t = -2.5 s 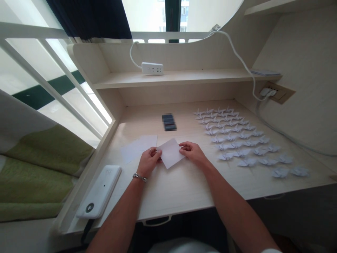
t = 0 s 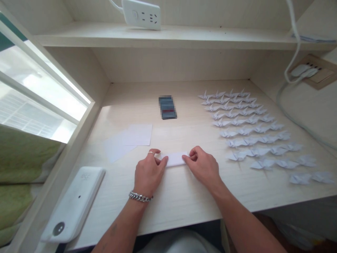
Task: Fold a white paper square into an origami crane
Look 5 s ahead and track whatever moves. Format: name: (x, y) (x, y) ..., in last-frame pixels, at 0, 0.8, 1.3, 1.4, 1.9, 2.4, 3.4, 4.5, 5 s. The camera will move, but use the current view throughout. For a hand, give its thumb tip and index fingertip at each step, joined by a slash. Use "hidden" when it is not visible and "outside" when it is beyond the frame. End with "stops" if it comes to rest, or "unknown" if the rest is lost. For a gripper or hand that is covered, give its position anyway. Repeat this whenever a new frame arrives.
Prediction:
left hand: (165, 157)/(160, 153) (166, 157)/(160, 160) (166, 157)/(160, 161) (166, 157)/(160, 161) (165, 156)/(160, 161) (165, 156)/(160, 161) (165, 156)/(161, 162) (166, 157)/(162, 160) (166, 157)/(165, 159)

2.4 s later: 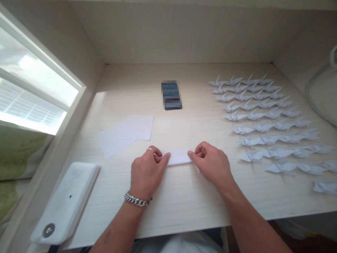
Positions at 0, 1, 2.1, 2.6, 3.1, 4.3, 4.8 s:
left hand: (167, 153)/(161, 158) (167, 153)/(162, 159) (168, 154)/(163, 157) (168, 155)/(166, 156) (175, 155)/(167, 157) (169, 184)/(175, 168) (171, 185)/(176, 166)
right hand: (192, 152)/(197, 156) (192, 152)/(197, 156) (191, 152)/(196, 155) (191, 152)/(196, 155) (189, 156)/(185, 157) (175, 179)/(172, 164) (176, 179)/(172, 165)

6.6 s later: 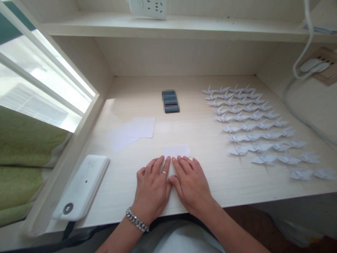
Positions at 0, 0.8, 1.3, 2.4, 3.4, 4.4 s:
left hand: (169, 176)/(172, 159) (170, 169)/(172, 158) (172, 161)/(173, 163) (175, 164)/(174, 163) (176, 143)/(176, 145) (173, 146)/(173, 150)
right hand: (172, 176)/(172, 159) (189, 169)/(190, 156) (186, 162)/(182, 156) (182, 160)/(179, 159) (182, 145)/(179, 149) (181, 144)/(181, 147)

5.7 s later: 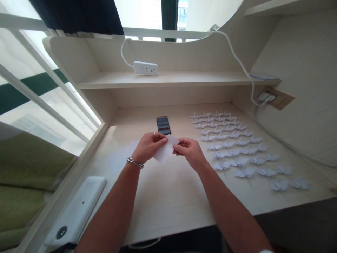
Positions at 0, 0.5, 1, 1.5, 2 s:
left hand: (170, 139)/(167, 142) (164, 151)/(163, 149) (161, 151)/(161, 148) (158, 151)/(157, 147) (164, 154)/(161, 148)
right hand: (173, 146)/(172, 144) (171, 143)/(173, 145) (168, 151)/(170, 151) (169, 153)/(170, 153) (171, 150)/(170, 154)

